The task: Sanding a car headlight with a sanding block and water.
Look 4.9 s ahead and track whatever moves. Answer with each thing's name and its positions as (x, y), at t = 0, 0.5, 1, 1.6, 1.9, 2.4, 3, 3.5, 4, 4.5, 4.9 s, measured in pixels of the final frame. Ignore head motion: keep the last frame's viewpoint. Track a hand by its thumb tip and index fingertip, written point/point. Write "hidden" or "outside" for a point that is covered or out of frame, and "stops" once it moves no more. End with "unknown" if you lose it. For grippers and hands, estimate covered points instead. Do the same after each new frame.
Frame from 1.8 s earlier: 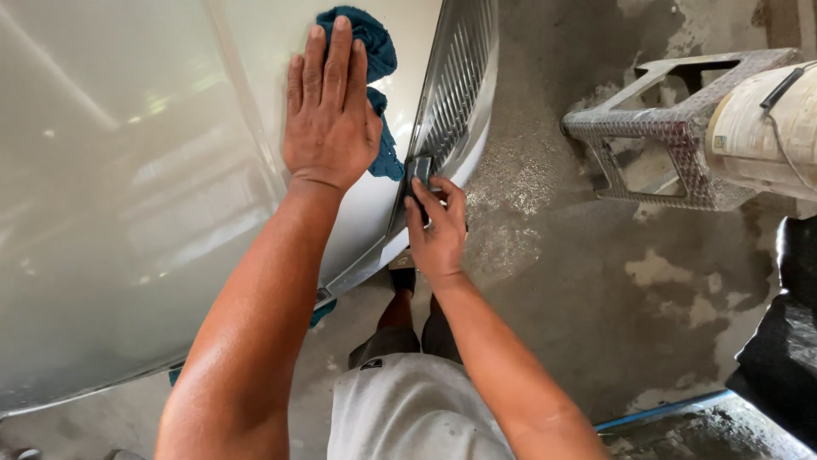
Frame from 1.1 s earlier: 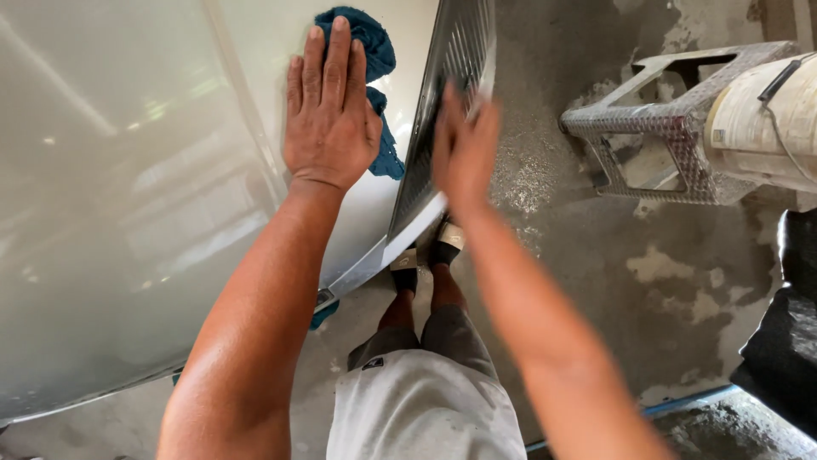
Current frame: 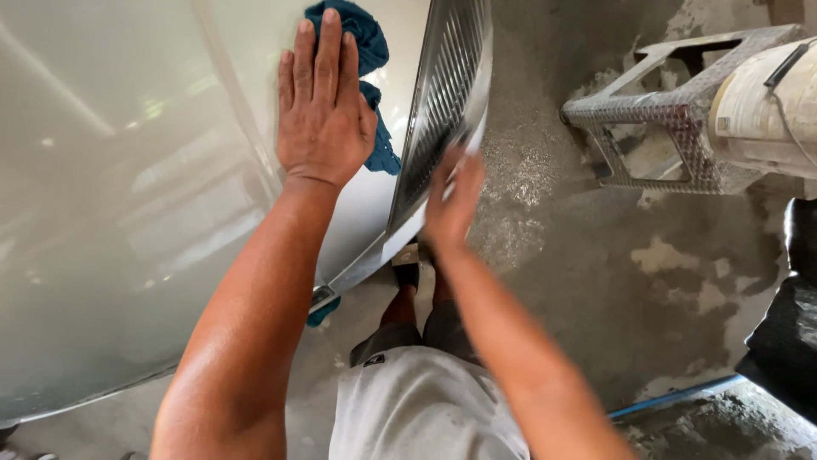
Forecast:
dark sanding block wrapped in sandpaper: (447, 160) (428, 207) (421, 213) (432, 189) (433, 180) (442, 113) (436, 124) (458, 21) outside (457, 8) (450, 159)
right hand: (444, 167)/(452, 143) (434, 192)/(446, 178) (436, 201)/(442, 189) (427, 171)/(454, 155) (421, 167)/(455, 152) (412, 136)/(459, 96) (396, 149)/(440, 93) (414, 74)/(450, 9) (428, 29)/outside (416, 61)/outside (415, 178)/(451, 125)

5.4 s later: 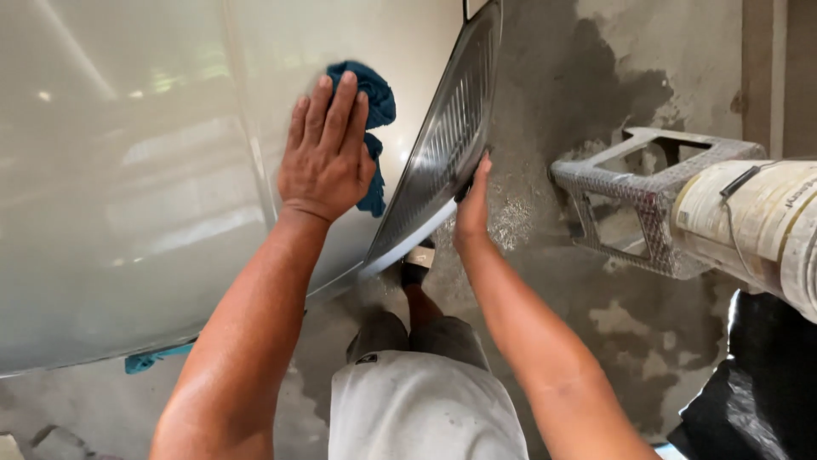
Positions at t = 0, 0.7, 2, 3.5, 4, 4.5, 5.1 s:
dark sanding block wrapped in sandpaper: (468, 183) (395, 256) (408, 215) (431, 195) (445, 188) (438, 179) (465, 140)
right hand: (497, 154)/(484, 141) (424, 224)/(407, 218) (385, 221)/(418, 210) (435, 196)/(459, 186) (444, 184)/(473, 173) (407, 186)/(455, 158) (435, 146)/(467, 110)

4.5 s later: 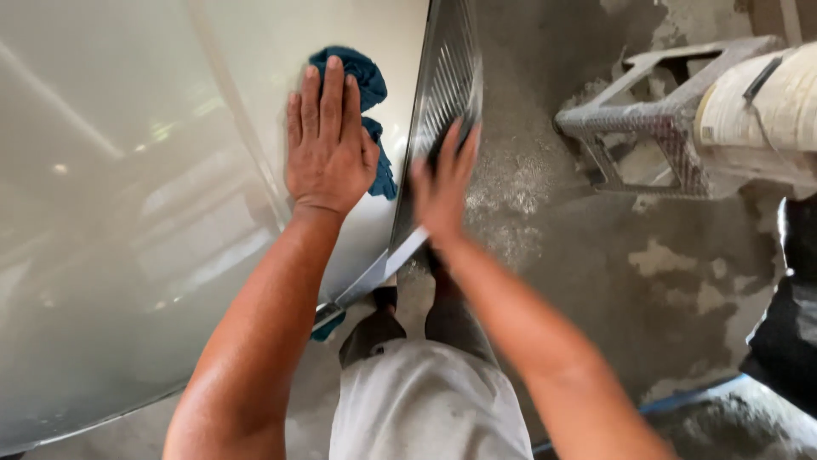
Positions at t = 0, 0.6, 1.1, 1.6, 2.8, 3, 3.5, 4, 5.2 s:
blue cloth rag: (364, 110) (372, 118) (417, 95) hidden (411, 379) (416, 420) outside outside (685, 431)
dark sanding block wrapped in sandpaper: (444, 147) (463, 101) (457, 199) (517, 254) (460, 340) (424, 402) (417, 443) (454, 456) (739, 405)
left hand: (362, 132)/(349, 79) (366, 135)/(353, 82) (425, 125)/(418, 62) (393, 277)/(400, 251) (425, 376)/(420, 340) (427, 404)/(425, 379) (414, 448)/(424, 430) outside/(457, 438) (730, 426)/(714, 397)
right hand: (415, 162)/(457, 121) (434, 115)/(458, 70) (466, 199)/(473, 177) (525, 254)/(530, 233) (472, 349)/(465, 322) (431, 449)/(428, 441) outside/(436, 451) outside/(468, 453) (765, 414)/(749, 400)

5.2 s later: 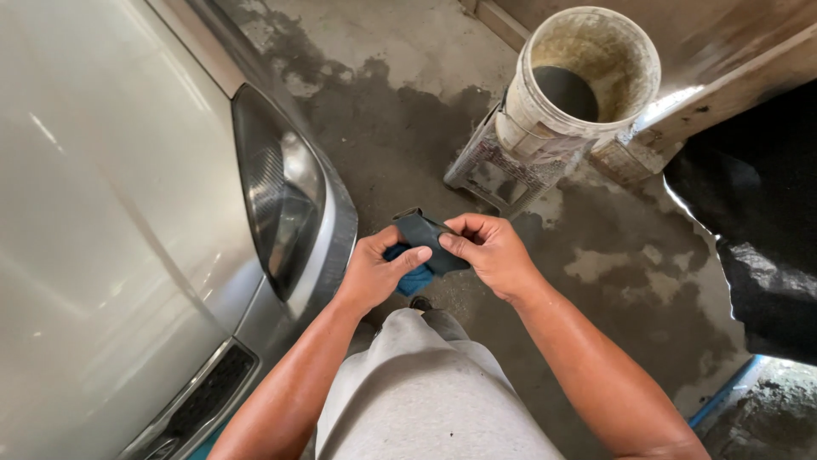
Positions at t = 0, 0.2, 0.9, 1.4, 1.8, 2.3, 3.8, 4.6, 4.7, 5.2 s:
blue cloth rag: (411, 275) (435, 267) (491, 251) (508, 169) (502, 104) (541, 93) (641, 83) hidden hidden hidden
dark sanding block wrapped in sandpaper: (430, 241) (454, 234) (519, 232) (533, 147) (529, 75) (563, 46) (635, 61) (575, 72) (575, 68) (575, 64)
left hand: (426, 255)/(424, 247) (450, 245)/(443, 244) (508, 238)/(506, 234) (533, 151)/(528, 154) (533, 83)/(524, 90) (559, 64)/(555, 76) (634, 49)/(631, 51) (566, 79)/(559, 73) (569, 74)/(562, 67) (567, 69)/(562, 62)
right hand: (444, 239)/(438, 238) (466, 235)/(466, 232) (533, 237)/(535, 227) (548, 156)/(550, 150) (539, 90)/(549, 69) (573, 62)/(589, 23) (640, 84)/(651, 66) (561, 116)/(569, 103) (550, 116)/(559, 103) (529, 135)/(537, 133)

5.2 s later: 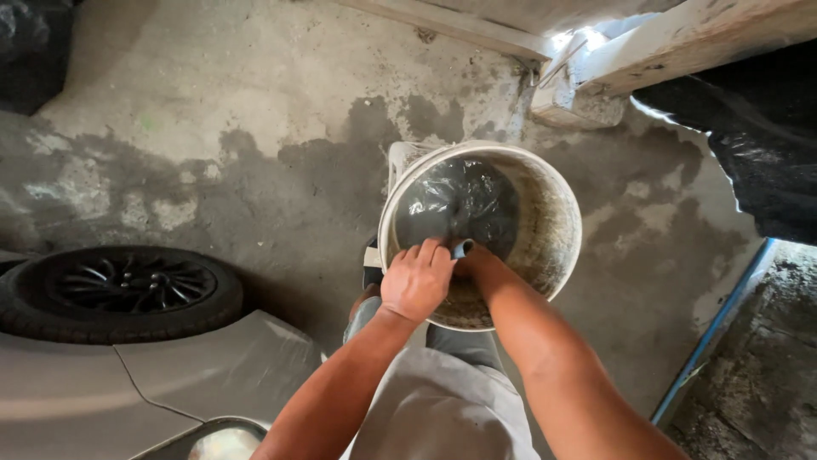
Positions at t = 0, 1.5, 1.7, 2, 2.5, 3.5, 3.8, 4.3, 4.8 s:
blue cloth rag: hidden (540, 296) (517, 278) (510, 274) (539, 286) outside outside outside outside
dark sanding block wrapped in sandpaper: (460, 250) (482, 216) (503, 238) (499, 244) (528, 250) outside outside (226, 444) (232, 424)
left hand: (453, 264)/(442, 258) (488, 233)/(489, 235) (508, 264)/(511, 258) (507, 263)/(497, 256) (523, 266)/(517, 259) outside outside (226, 457)/(226, 449) (228, 435)/(226, 425)
right hand: (449, 242)/(457, 222) (595, 317)/(578, 281) (560, 258)/(558, 240) (545, 235)/(527, 222) (582, 247)/(549, 240) outside outside outside outside

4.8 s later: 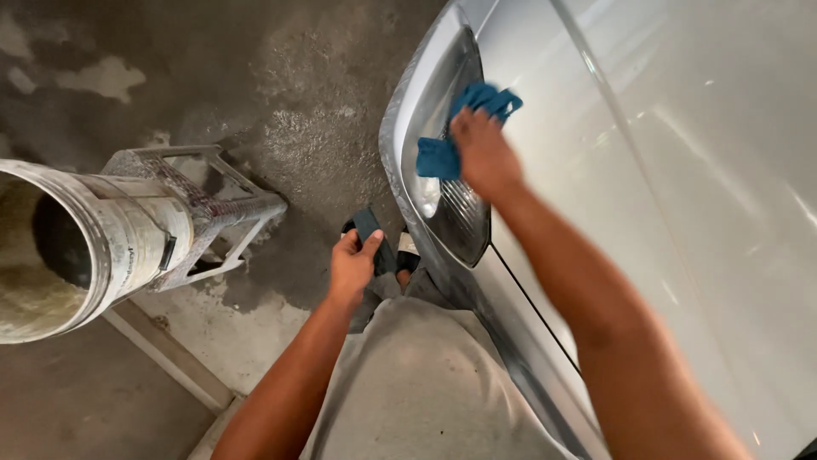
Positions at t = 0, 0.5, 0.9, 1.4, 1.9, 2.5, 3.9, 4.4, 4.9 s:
blue cloth rag: (467, 128) (478, 181) (444, 228) (434, 221) (519, 110) (518, 102) stops
dark sanding block wrapped in sandpaper: (371, 238) (363, 230) (358, 225) (351, 213) (456, 170) (448, 202) (465, 85) (462, 70) (460, 92)
left hand: (379, 233)/(381, 238) (368, 224)/(373, 226) (364, 222)/(366, 223) (361, 214)/(341, 197) (461, 185)/(451, 166) (465, 214)/(464, 178) (486, 114)/(473, 77) (484, 90)/(469, 60) (481, 138)/(467, 97)
right hand: (468, 157)/(458, 122) (483, 183)/(460, 162) (444, 249)/(433, 228) (441, 250)/(436, 230) (503, 117)/(504, 92) (506, 111)/(507, 89) stops

